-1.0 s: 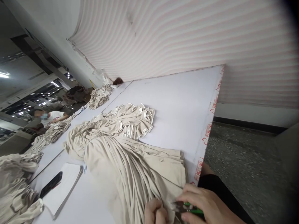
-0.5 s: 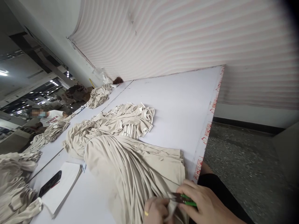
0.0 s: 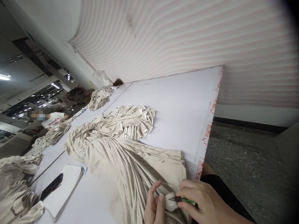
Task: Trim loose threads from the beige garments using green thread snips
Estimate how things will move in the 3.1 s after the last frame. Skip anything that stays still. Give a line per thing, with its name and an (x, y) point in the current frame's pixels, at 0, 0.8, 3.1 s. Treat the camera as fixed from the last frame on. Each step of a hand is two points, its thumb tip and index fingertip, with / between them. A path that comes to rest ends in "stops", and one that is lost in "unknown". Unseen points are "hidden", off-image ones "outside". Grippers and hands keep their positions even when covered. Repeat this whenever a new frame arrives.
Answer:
green thread snips: (184, 200) (186, 165) (184, 190)
left hand: (160, 192)/(158, 182) (178, 187)/(175, 186) (159, 190)/(156, 182)
right hand: (180, 203)/(176, 203) (184, 165)/(183, 167) (182, 194)/(177, 192)

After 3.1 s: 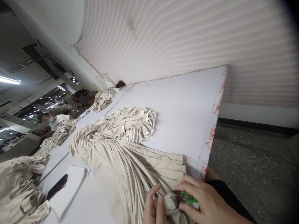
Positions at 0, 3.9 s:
green thread snips: (185, 197) (182, 191)
right hand: (183, 201)/(178, 199) (183, 194)/(176, 189)

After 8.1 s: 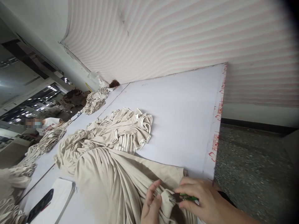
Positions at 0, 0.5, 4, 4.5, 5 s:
green thread snips: (185, 197) (189, 186) (187, 191) (188, 198) (183, 200)
right hand: (181, 203)/(176, 200) (182, 186)/(180, 187) (188, 194)/(181, 191) (185, 201)/(180, 198) (183, 202)/(178, 202)

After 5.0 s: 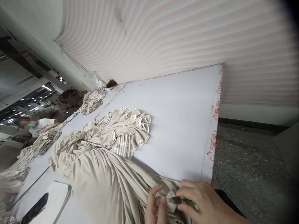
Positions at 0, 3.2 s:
green thread snips: (183, 200) (184, 215)
right hand: (182, 203)/(178, 203) (182, 220)/(174, 211)

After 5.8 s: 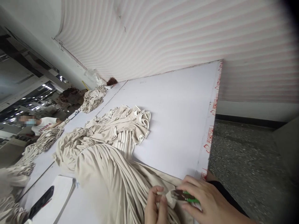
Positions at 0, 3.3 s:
green thread snips: (185, 196) (181, 201)
right hand: (186, 200)/(179, 196) (181, 205)/(174, 201)

